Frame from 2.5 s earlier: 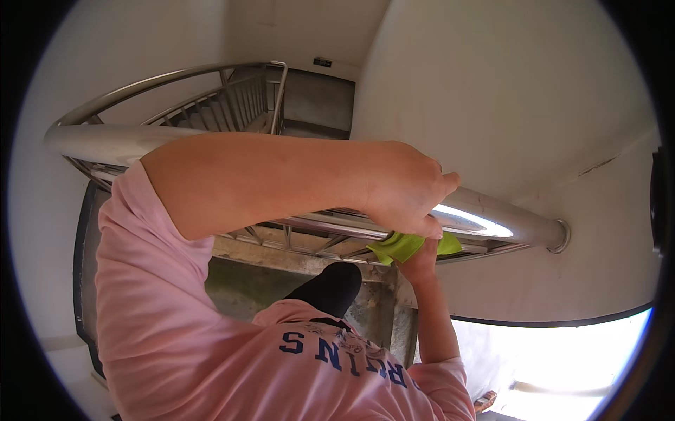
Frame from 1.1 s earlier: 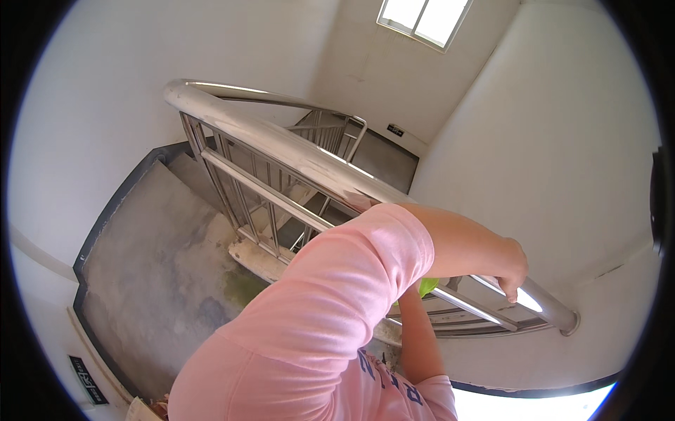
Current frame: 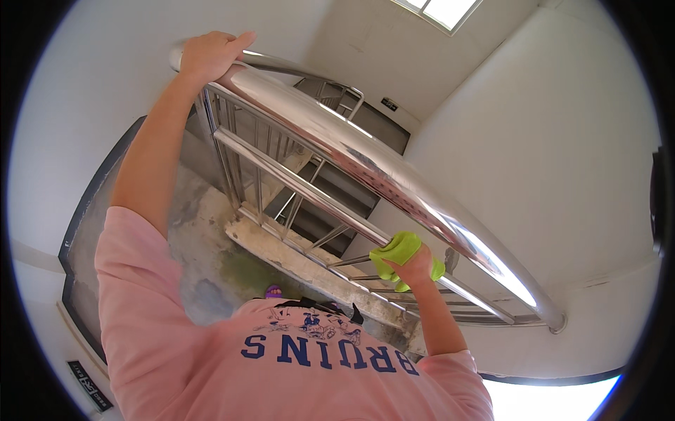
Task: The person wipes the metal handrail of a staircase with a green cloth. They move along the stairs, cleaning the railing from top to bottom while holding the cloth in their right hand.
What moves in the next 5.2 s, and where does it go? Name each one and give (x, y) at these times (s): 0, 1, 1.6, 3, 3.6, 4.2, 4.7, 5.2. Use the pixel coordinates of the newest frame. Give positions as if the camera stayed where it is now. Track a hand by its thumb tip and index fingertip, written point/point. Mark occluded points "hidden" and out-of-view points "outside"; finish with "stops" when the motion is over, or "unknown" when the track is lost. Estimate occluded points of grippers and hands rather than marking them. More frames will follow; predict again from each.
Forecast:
green cleaning cloth: (403, 256) (358, 225) (378, 240) (332, 205) (320, 196) (283, 171) (244, 163) (248, 148)
left hand: (253, 36)/(234, 58) (246, 51)/(239, 55) (246, 43)/(240, 55) (246, 41)/(239, 62) (245, 41)/(239, 62) (242, 38)/(229, 63) (239, 42)/(233, 61) (251, 52)/(248, 62)
right hand: (380, 255)/(395, 247) (336, 227)/(348, 211) (356, 242)/(371, 225) (312, 208)/(322, 192) (300, 199)/(308, 186) (268, 173)/(268, 163) (240, 165)/(242, 156) (236, 154)/(241, 145)

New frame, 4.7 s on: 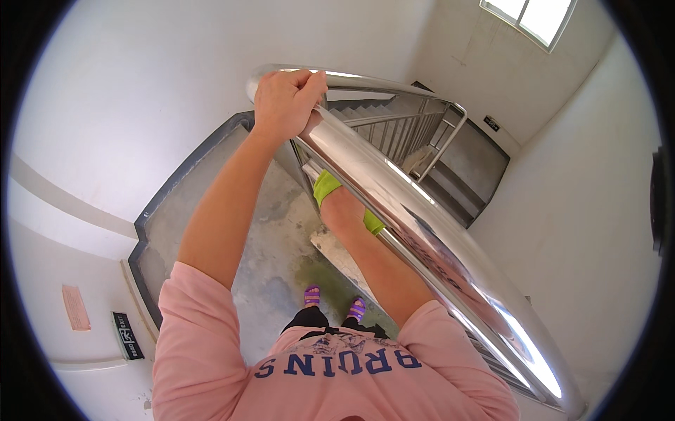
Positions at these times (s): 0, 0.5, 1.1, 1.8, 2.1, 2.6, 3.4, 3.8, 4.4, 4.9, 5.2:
green cleaning cloth: (333, 192) (339, 179) (343, 187) (345, 193) (333, 203) (314, 222) (325, 209) (329, 214) (285, 130) (284, 94) (283, 92)
left hand: (322, 77)/(318, 96) (336, 96)/(334, 105) (233, 269)/(234, 264) (223, 244)/(225, 246) (224, 196)/(225, 200) (244, 175)/(244, 178) (249, 129)/(249, 132) (245, 121)/(245, 124) (256, 135)/(256, 138) stops
right hand: (329, 194)/(332, 184) (325, 183)/(332, 173) (334, 185)/(339, 172) (332, 191)/(337, 177) (328, 188)/(334, 178) (316, 204)/(330, 200) (336, 192)/(349, 206) (331, 203)/(340, 216) (296, 124)/(308, 117) (292, 89)/(306, 85) (295, 88)/(306, 77)

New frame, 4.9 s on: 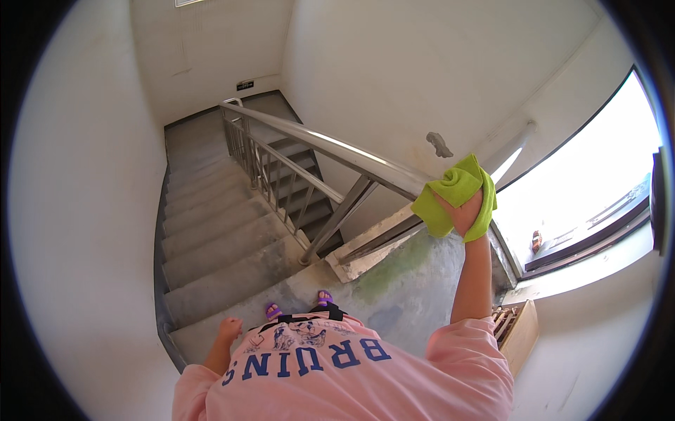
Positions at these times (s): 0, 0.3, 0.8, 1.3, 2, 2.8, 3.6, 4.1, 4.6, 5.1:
green cleaning cloth: (458, 194) (441, 198) (309, 238) (298, 244) (390, 209) (327, 184) (337, 172) (349, 178) (392, 202) (354, 173)
left hand: (240, 322)/(241, 326) (241, 317)/(241, 320) (288, 242)/(296, 237) (319, 250)/(320, 234) (414, 209)/(425, 187) (356, 174)/(348, 162) (355, 171)/(361, 157) (365, 181)/(372, 161) (411, 212)/(420, 197) (371, 178)/(372, 171)
right hand: (435, 192)/(447, 177) (407, 195)/(418, 177) (286, 261)/(281, 231) (372, 231)/(372, 202) (457, 197)/(453, 190) (493, 202)/(501, 187) (481, 201)/(492, 190) (481, 200)/(490, 189) (483, 201)/(492, 190) (487, 202)/(493, 191)

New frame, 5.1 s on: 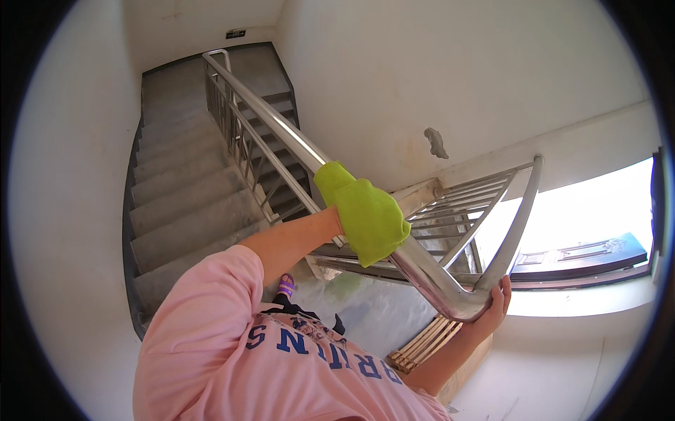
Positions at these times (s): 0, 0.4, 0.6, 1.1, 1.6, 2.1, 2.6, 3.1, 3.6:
green cleaning cloth: (364, 214) (338, 187) (339, 193) (363, 219) (339, 195) (286, 197) (356, 259) (344, 247) (320, 219)
left hand: (384, 226)/(386, 217) (357, 201)/(362, 191) (358, 202)/(369, 191) (383, 232)/(395, 221) (360, 204)/(373, 191) (298, 210)/(301, 187) (369, 267)/(374, 265) (362, 262)/(378, 254) (330, 235)/(332, 229)
right hand: (497, 291)/(505, 276) (500, 290)/(507, 276) (501, 289)/(509, 275) (507, 291)/(509, 277) (510, 314)/(500, 300) (499, 304)/(510, 295) (505, 306)/(509, 298) stops

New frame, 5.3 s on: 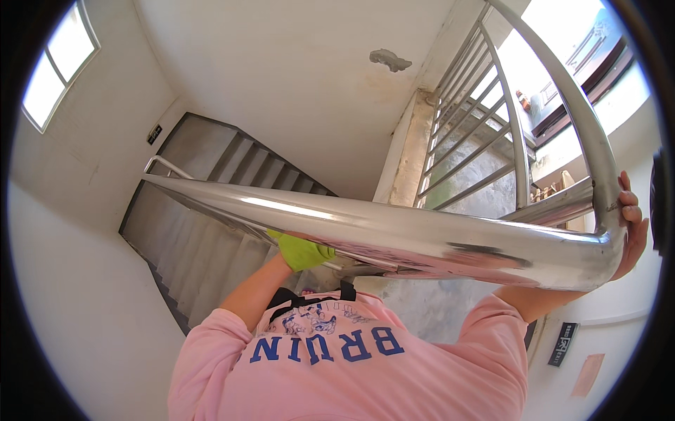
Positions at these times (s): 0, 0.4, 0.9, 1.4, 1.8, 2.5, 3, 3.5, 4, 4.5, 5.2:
green cleaning cloth: (302, 252) (300, 249) (287, 237) (276, 223) (239, 239) (180, 227) (230, 200) (237, 200) (226, 198) (208, 198) (232, 203)
left hand: (332, 245)/(335, 224) (321, 238)/(327, 226) (296, 227)/(309, 231) (289, 228)/(288, 228) (247, 222)/(245, 215) (171, 204)/(180, 203) (249, 200)/(235, 174) (257, 191)/(248, 178) (244, 189)/(236, 173) (226, 189)/(213, 176) (253, 193)/(239, 178)
right hand: (637, 224)/(632, 217) (638, 230)/(633, 221) (638, 223)/(634, 213) (629, 271)/(637, 253) (466, 266)/(489, 219) (408, 170)/(426, 178) (409, 169)/(423, 178) (429, 174)/(438, 177) (426, 171)/(439, 177) (421, 169)/(435, 174) (418, 170)/(436, 179)

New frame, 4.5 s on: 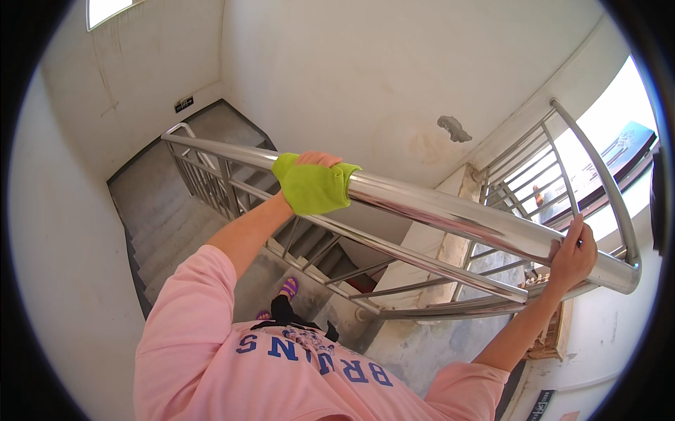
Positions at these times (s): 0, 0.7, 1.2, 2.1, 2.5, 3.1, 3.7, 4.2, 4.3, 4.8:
green cleaning cloth: (314, 184) (375, 202) (340, 192) (370, 281) (370, 269) (311, 273) (368, 261) (389, 254) (388, 254) (370, 247)
left hand: (342, 185)/(342, 161) (407, 201)/(413, 178) (371, 190)/(372, 167) (386, 272)/(387, 240) (381, 253)/(381, 241) (312, 255)/(326, 262) (376, 273)/(384, 253) (407, 259)/(405, 252) (405, 261)/(402, 254) (384, 254)/(385, 252)

